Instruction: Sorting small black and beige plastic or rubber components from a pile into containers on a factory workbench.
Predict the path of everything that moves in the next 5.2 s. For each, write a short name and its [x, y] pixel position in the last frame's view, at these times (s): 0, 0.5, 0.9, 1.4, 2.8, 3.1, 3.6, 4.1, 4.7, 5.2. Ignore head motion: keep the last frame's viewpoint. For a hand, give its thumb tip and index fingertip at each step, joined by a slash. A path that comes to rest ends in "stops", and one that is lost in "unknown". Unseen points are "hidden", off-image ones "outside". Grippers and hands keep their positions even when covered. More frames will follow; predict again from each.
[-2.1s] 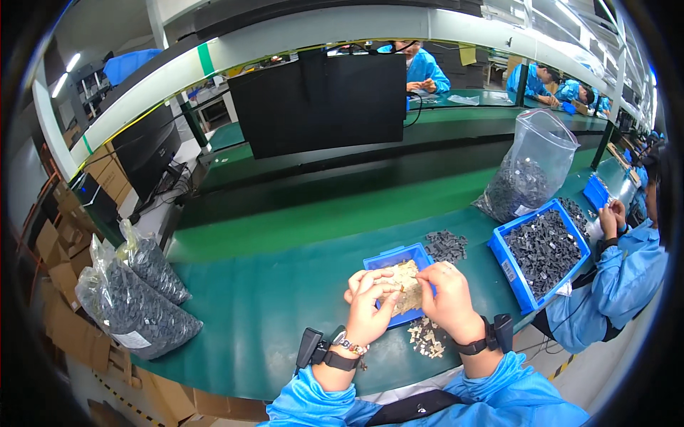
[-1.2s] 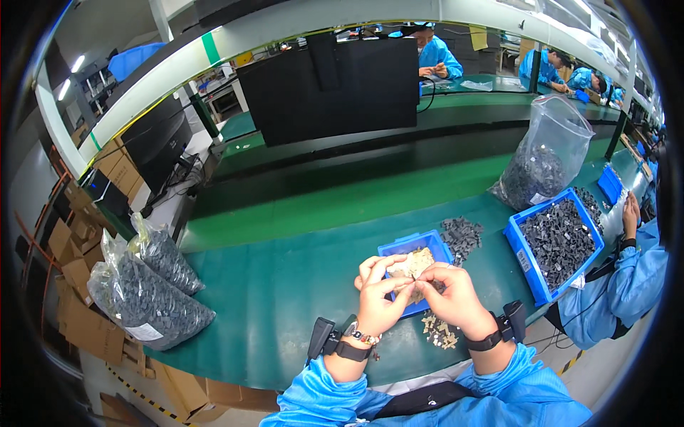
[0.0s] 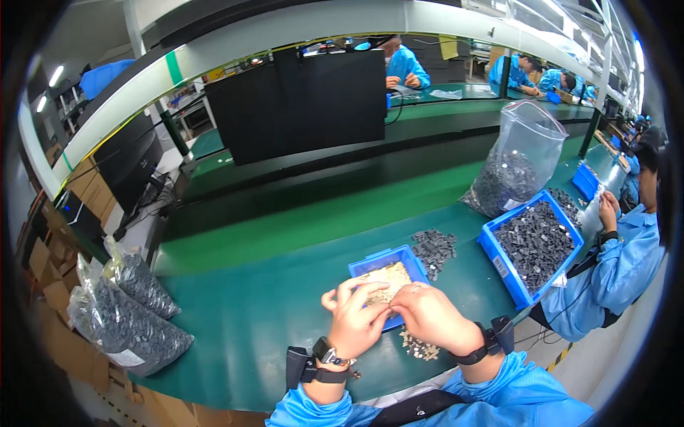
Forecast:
small gold metal contact: [389, 305] hidden hidden hidden [396, 303] [395, 304] [367, 291] [374, 296] [383, 301] [370, 291]
left hand: [387, 313]/[390, 307] [391, 312]/[394, 306] [393, 311]/[397, 304] [395, 311]/[398, 307] [392, 311]/[397, 304] [393, 313]/[398, 306] [369, 295]/[367, 295] [369, 302]/[374, 298] [364, 306]/[383, 308] [351, 293]/[369, 294]
right hand: [399, 310]/[395, 309] [399, 309]/[399, 307] [402, 310]/[400, 308] [406, 308]/[404, 308] [401, 306]/[399, 305] [401, 308]/[397, 307] [397, 312]/[394, 308] [399, 302]/[402, 298] [393, 305]/[390, 296] [449, 265]/[455, 246]

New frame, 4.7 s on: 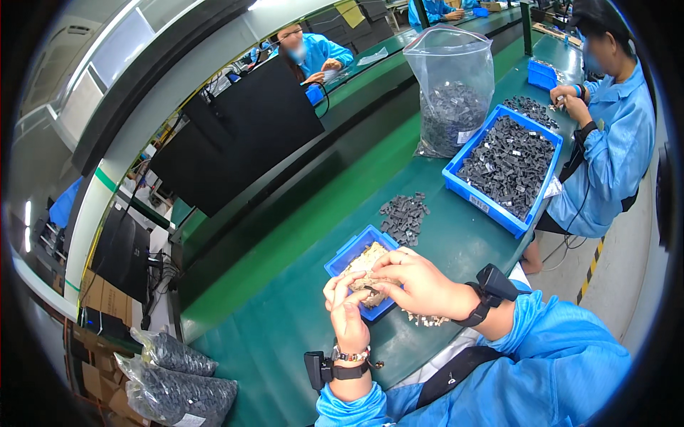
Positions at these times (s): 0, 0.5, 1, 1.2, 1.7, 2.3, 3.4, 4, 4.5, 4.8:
small gold metal contact: [368, 288] [353, 284] [365, 280] [379, 285] [374, 287] [374, 288] [378, 278] [379, 280] [375, 290] hidden
small black plastic housing: hidden hidden [427, 192] [392, 272] [376, 278] [377, 279] [383, 273] [383, 276] [379, 289] [380, 295]
left hand: [348, 302]/[375, 293] [333, 293]/[357, 285] [363, 286]/[362, 283] [381, 293]/[372, 286] [381, 290]/[368, 284] [375, 290]/[369, 280] [374, 291]/[374, 281] [375, 289]/[375, 283] [372, 292]/[371, 288] [372, 295]/[371, 293]
right hand: [379, 289]/[373, 281] [427, 224]/[423, 204] [424, 229]/[426, 192] [389, 280]/[387, 236] [377, 285]/[376, 254] [378, 284]/[378, 251] [386, 276]/[387, 276] [387, 279]/[387, 278] [385, 293]/[377, 284] [384, 301]/[378, 295]

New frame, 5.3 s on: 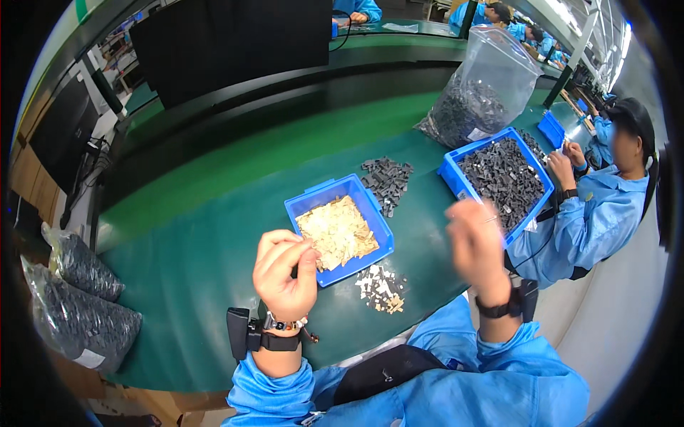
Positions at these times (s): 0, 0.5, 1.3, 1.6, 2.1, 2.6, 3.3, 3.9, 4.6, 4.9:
small gold metal contact: hidden [390, 281] [346, 244] [356, 239] hidden hidden hidden hidden hidden hidden
left hand: [312, 247]/[311, 239] [315, 246]/[314, 242] [340, 253]/[338, 248] [344, 250]/[341, 242] [302, 253]/[300, 246] [300, 257]/[301, 246] [298, 247]/[307, 249] [305, 247]/[307, 251] [309, 248]/[313, 250] [312, 249]/[315, 250]
right hand: [447, 232]/[449, 210] [398, 280]/[397, 275] [351, 247]/[347, 239] [364, 243]/[360, 238] [315, 258]/[306, 248] [313, 269]/[304, 260] [321, 264]/[316, 257] [322, 259]/[321, 250] [320, 255]/[318, 245] [322, 256]/[317, 244]

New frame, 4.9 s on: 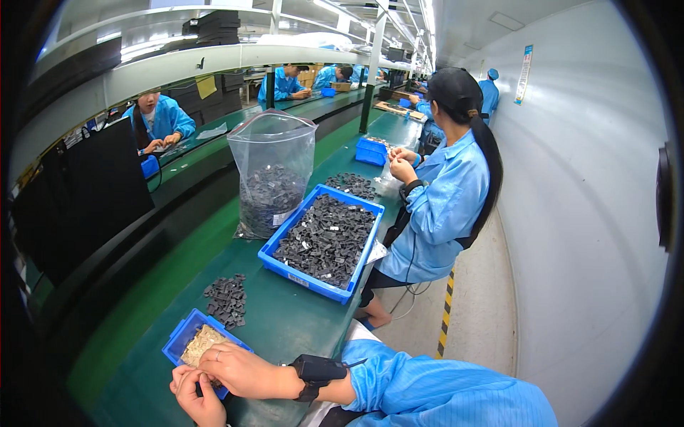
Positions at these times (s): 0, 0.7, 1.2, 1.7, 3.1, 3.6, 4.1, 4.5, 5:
left hand: [201, 374]/[204, 374] [206, 375]/[205, 373] [207, 374]/[206, 374] [207, 374]/[204, 372] [208, 378]/[205, 376] [219, 369]/[222, 369] [218, 370]/[219, 371] [221, 370]/[223, 369] [214, 367]/[216, 370]
right hand: [213, 376]/[204, 369] [215, 376]/[209, 372] [217, 376]/[211, 373] [217, 375]/[207, 368] [215, 376]/[208, 371] [229, 363]/[219, 361] [226, 361]/[220, 359] [227, 366]/[224, 365] [230, 352]/[226, 351]

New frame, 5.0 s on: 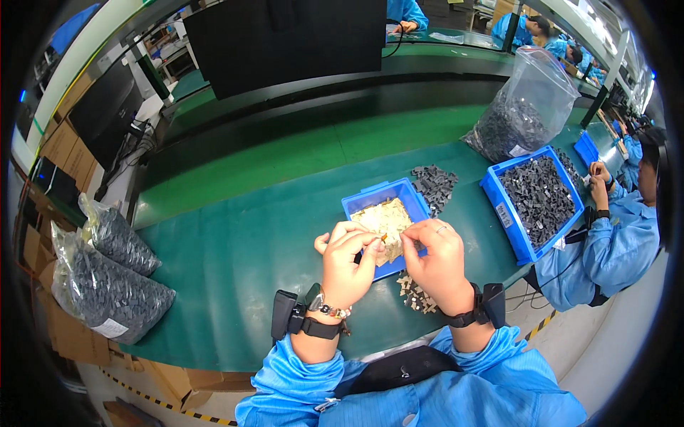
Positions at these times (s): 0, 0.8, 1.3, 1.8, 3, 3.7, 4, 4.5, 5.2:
small gold metal contact: [383, 238] [390, 239] [388, 242] [381, 236] [378, 240] [371, 233] stops
left hand: [379, 243]/[378, 247] [384, 246]/[382, 241] [381, 245]/[381, 245] [372, 249]/[379, 240] [376, 247]/[376, 246] [362, 243]/[368, 231] stops
right hand: [408, 239]/[407, 236] [392, 246]/[389, 246] [394, 249]/[392, 247] [407, 244]/[408, 241] [396, 249]/[395, 241] [465, 189]/[462, 171] [458, 193]/[452, 174] [454, 197]/[451, 175] [452, 198]/[456, 176]

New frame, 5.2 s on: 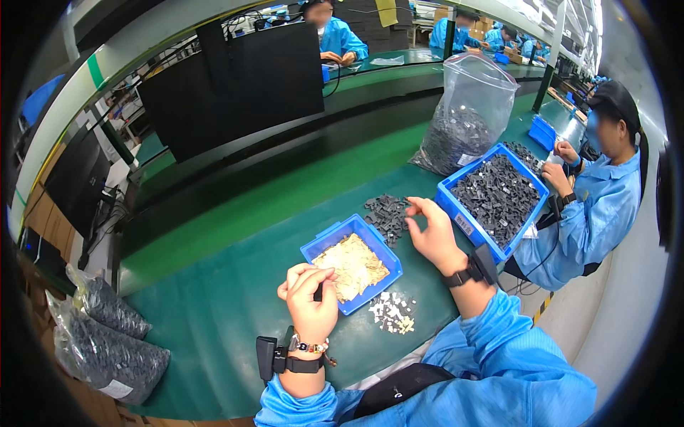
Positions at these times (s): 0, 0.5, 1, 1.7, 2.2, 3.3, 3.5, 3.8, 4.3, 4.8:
small gold metal contact: [333, 273] [345, 269] [343, 280] [344, 282] [343, 283] hidden hidden hidden hidden hidden
small black plastic housing: [406, 212] [347, 275] [349, 278] [350, 281] [348, 282] [349, 294] [348, 292] [347, 287] [349, 286] hidden
left hand: [329, 281]/[332, 274] [341, 283]/[341, 278] [338, 283]/[338, 282] [339, 284]/[340, 284] [338, 285]/[339, 285] [340, 292]/[341, 292] [343, 291]/[340, 292] [341, 291]/[336, 291] [345, 293]/[339, 286] [324, 280]/[316, 260]
right hand: [409, 221]/[408, 200] [357, 282]/[344, 264] [353, 280]/[350, 279] [355, 283]/[353, 285] [354, 286]/[353, 286] [355, 300]/[349, 289] [351, 301]/[346, 287] [349, 293]/[345, 283] [351, 293]/[350, 283] [500, 229]/[495, 221]

